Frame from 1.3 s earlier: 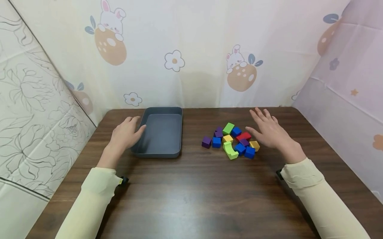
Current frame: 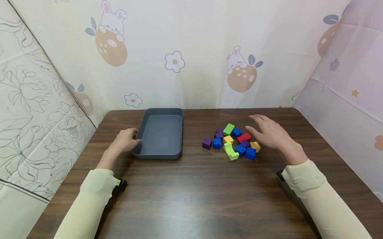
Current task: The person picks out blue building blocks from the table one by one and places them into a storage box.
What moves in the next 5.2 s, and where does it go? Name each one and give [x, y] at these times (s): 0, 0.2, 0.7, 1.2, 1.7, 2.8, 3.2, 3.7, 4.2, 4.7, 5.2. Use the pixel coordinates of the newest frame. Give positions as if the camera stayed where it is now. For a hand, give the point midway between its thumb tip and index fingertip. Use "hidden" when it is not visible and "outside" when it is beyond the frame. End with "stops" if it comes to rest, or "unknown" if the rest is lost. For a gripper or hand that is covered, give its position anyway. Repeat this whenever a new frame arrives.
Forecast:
yellow cube block: [256, 147] [256, 147] [256, 147] [256, 147] [256, 147] [254, 145] [253, 144] [251, 140] stops
right hand: [254, 123] [254, 125] [252, 127] [255, 133] [259, 142] [261, 154] [260, 154] [259, 150] [257, 152] [256, 154] [262, 152]

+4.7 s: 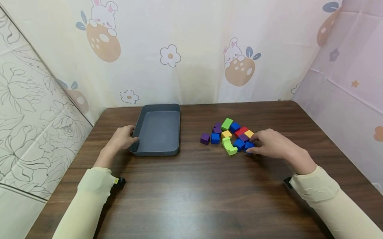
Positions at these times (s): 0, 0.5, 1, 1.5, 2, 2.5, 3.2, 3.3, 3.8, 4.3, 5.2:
blue cube block: [249, 147] [255, 146] [260, 144] [260, 145] [260, 146] [260, 146] [261, 146] [261, 146] [261, 146] [256, 145] [254, 135]
right hand: [255, 149] [261, 147] [265, 145] [262, 147] [263, 148] [263, 148] [264, 148] [264, 148] [263, 148] [259, 147] [257, 138]

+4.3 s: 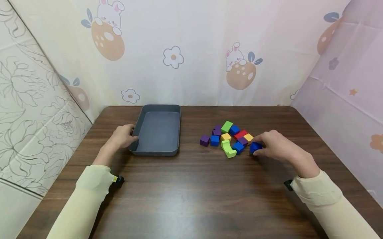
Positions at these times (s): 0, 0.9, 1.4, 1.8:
blue cube block: [256, 148] [253, 138] [238, 134] [225, 131]
right hand: [258, 150] [257, 142] [241, 137] [227, 133]

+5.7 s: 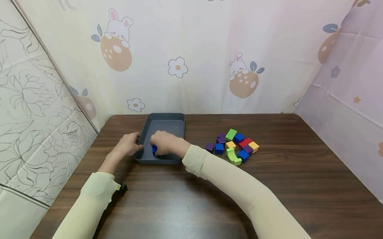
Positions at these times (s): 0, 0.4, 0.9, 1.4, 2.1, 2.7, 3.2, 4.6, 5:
right hand: [159, 153] [159, 153] [158, 148] [171, 141] [192, 139] [212, 140] [215, 141] [220, 148] [221, 148]

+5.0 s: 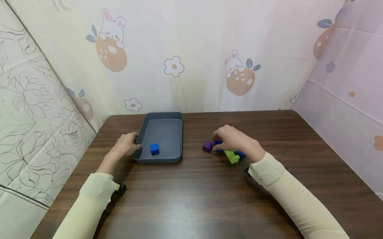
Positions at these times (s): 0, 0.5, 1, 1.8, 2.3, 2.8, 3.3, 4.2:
blue cube block: [217, 147] [217, 147] [217, 147] [218, 147] [217, 147] [219, 147] [219, 146] [221, 139]

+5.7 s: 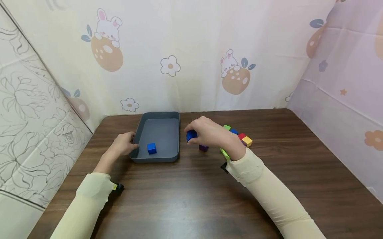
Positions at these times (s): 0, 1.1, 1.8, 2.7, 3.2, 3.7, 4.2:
blue cube block: [191, 136] [168, 145] [167, 151] stops
right hand: [191, 140] [169, 149] [169, 155] [170, 156] [170, 156] [171, 150] [180, 147]

